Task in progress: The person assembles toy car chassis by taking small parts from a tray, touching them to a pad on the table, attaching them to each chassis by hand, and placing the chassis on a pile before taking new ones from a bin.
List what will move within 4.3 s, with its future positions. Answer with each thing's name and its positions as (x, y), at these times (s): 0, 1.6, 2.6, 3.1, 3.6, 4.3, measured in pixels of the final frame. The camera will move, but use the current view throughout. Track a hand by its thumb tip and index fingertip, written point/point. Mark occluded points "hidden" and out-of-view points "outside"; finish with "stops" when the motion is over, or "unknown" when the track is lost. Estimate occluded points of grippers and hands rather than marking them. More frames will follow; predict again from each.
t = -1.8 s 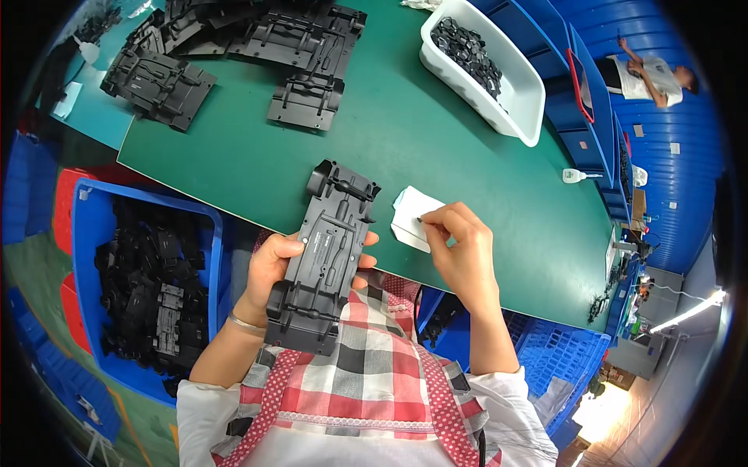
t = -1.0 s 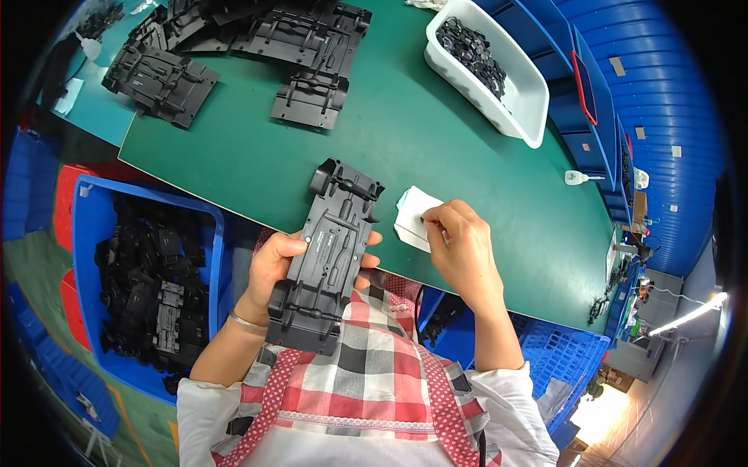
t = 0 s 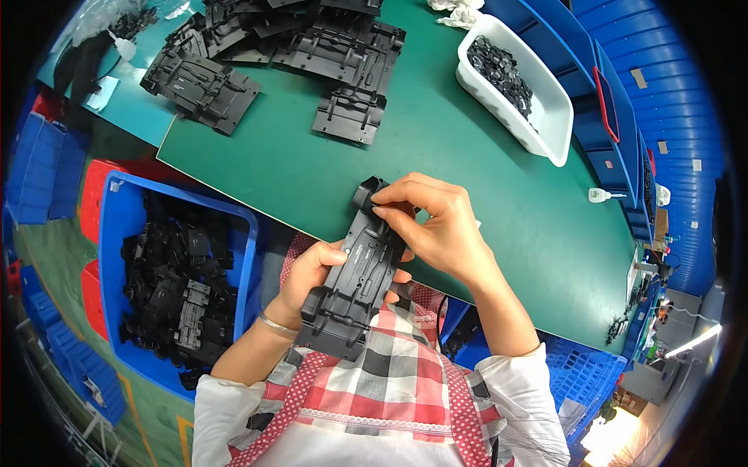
black toy car chassis: (360, 269) (360, 264) (367, 254) (210, 84) outside hidden
left hand: (340, 253)/(394, 241) (338, 235)/(399, 231) (347, 217)/(409, 222) (174, 44)/(246, 24) outside (170, 275)/(165, 270)
right hand: (385, 212)/(380, 200) (416, 182)/(417, 181) (385, 166)/(385, 171) (512, 179)/(510, 197) (521, 194)/(520, 214) (527, 95)/(527, 98)

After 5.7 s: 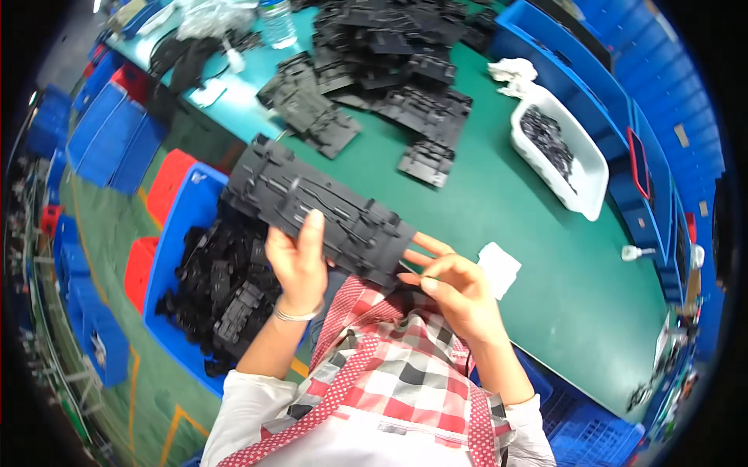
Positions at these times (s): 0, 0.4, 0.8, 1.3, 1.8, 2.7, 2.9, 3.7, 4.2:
black toy car chassis: (318, 212) (379, 232) (408, 280) (422, 291) (428, 298) (426, 297) (427, 298) (428, 299) hidden
left hand: (311, 217)/(305, 195) (389, 243)/(400, 205) (403, 270)/(431, 266) (418, 276)/(447, 287) (428, 287)/(451, 290) stops
right hand: (425, 284)/(425, 276) (468, 289)/(469, 284) (504, 287)/(502, 274) (512, 287)/(511, 282) (508, 278)/(507, 274) (512, 276)/(508, 271) (509, 277)/(505, 272) (513, 277)/(512, 270) (508, 280)/(506, 274)

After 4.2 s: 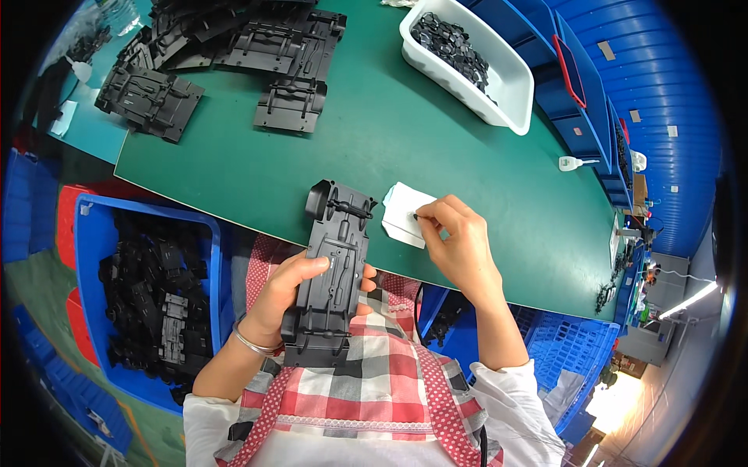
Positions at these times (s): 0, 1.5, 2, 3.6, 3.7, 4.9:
small black plastic part: (416, 216) (365, 236) stops
right hand: (426, 219)/(422, 213) (382, 242)/(372, 233) (493, 77)/(493, 72) (438, 223)/(432, 211) (437, 224)/(431, 212) (426, 218)/(420, 214)

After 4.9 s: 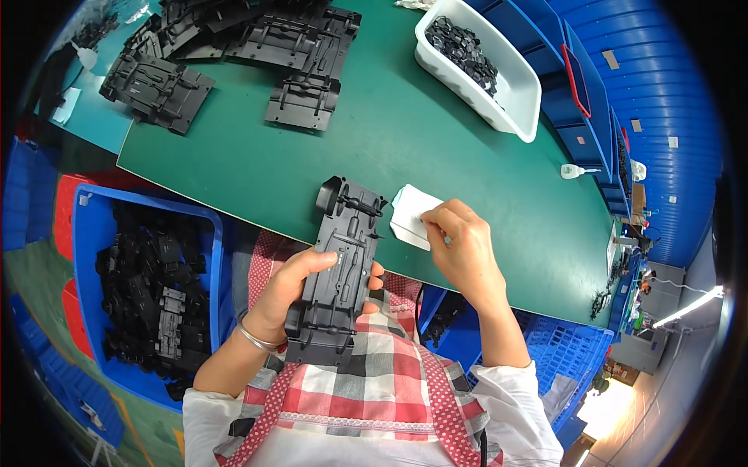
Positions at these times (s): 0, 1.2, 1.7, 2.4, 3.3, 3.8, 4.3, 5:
black toy car chassis: (337, 270) (337, 270) (336, 270) (336, 275) (336, 274) (342, 277) (342, 271) outside
small black plastic part: (422, 218) (428, 217) (417, 217) (342, 210) hidden hidden hidden hidden
left hand: (330, 254)/(370, 264) (330, 255)/(371, 266) (331, 255)/(370, 264) (336, 252)/(369, 262) (337, 252)/(368, 262) (340, 242)/(378, 252) (338, 235)/(382, 253) outside
right hand: (433, 220)/(427, 217) (437, 222)/(434, 214) (427, 220)/(425, 212) (352, 216)/(350, 207) (351, 224)/(346, 216) (356, 213)/(343, 200) (345, 210)/(343, 196) (490, 80)/(491, 76)

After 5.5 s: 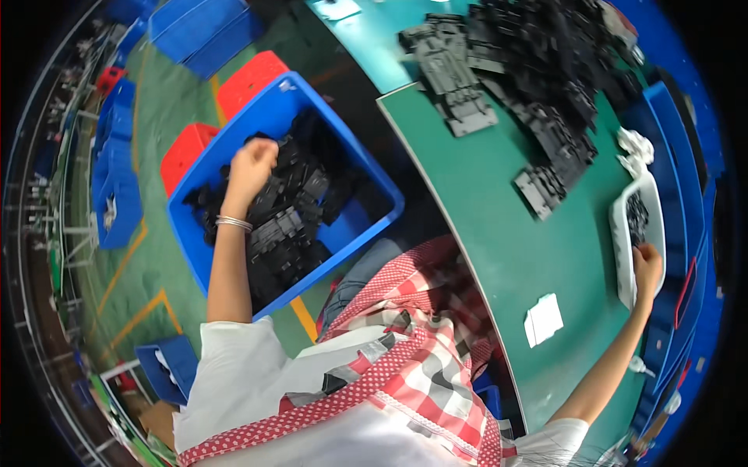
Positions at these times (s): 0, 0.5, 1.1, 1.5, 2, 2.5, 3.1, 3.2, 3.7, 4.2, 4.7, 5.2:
black toy car chassis: hidden (266, 197) (402, 147) (485, 266) (483, 275) (461, 226) (476, 331) (477, 322) (472, 323) (467, 292) (474, 290) (476, 297)
small black plastic part: hidden (661, 260) (617, 313) (569, 341) (557, 324) (557, 324) (549, 324) (545, 322) (542, 310) (542, 310) (552, 317) (547, 317)
left hand: (274, 148)/(275, 151) (270, 238)/(263, 232) (407, 185)/(407, 140) (459, 250)/(480, 262) (459, 257)/(491, 259) (461, 214)/(481, 186) (463, 275)/(491, 323) (458, 276)/(495, 313) (460, 269)/(493, 310) (449, 264)/(489, 312) (463, 258)/(487, 306) (468, 270)/(488, 310)
right hand: (636, 249)/(639, 247) (663, 267)/(663, 261) (619, 319)/(619, 317) (570, 346)/(573, 343) (557, 331)/(559, 328) (557, 329)/(564, 316) (549, 332)/(552, 325) (546, 329)/(550, 322) (543, 319)/(545, 318) (544, 319)/(545, 316) (555, 320)/(556, 319) (549, 323)/(552, 318)

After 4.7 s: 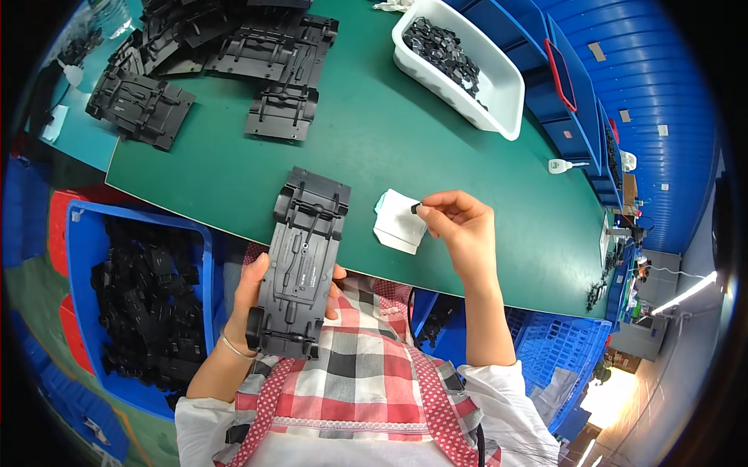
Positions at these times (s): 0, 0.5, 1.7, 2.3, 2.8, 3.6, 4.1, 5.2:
black toy car chassis: (300, 262) (309, 264) (307, 260) (308, 263) (309, 263) (301, 233) (295, 247) (313, 264)
small black plastic part: (416, 208) (411, 213) (399, 212) (390, 218) (401, 211) (420, 200) (397, 214) (346, 224)
left hand: (258, 247)/(332, 260) (275, 252)/(338, 261) (271, 251)/(335, 258) (271, 251)/(333, 256) (271, 253)/(333, 257) (267, 243)/(295, 228) (268, 287)/(288, 256) (297, 281)/(283, 228)
right hand: (422, 208)/(424, 205) (419, 215)/(418, 209) (410, 217)/(407, 210) (400, 219)/(399, 213) (411, 217)/(407, 210) (430, 208)/(429, 200) (408, 221)/(403, 215) (363, 233)/(355, 224)

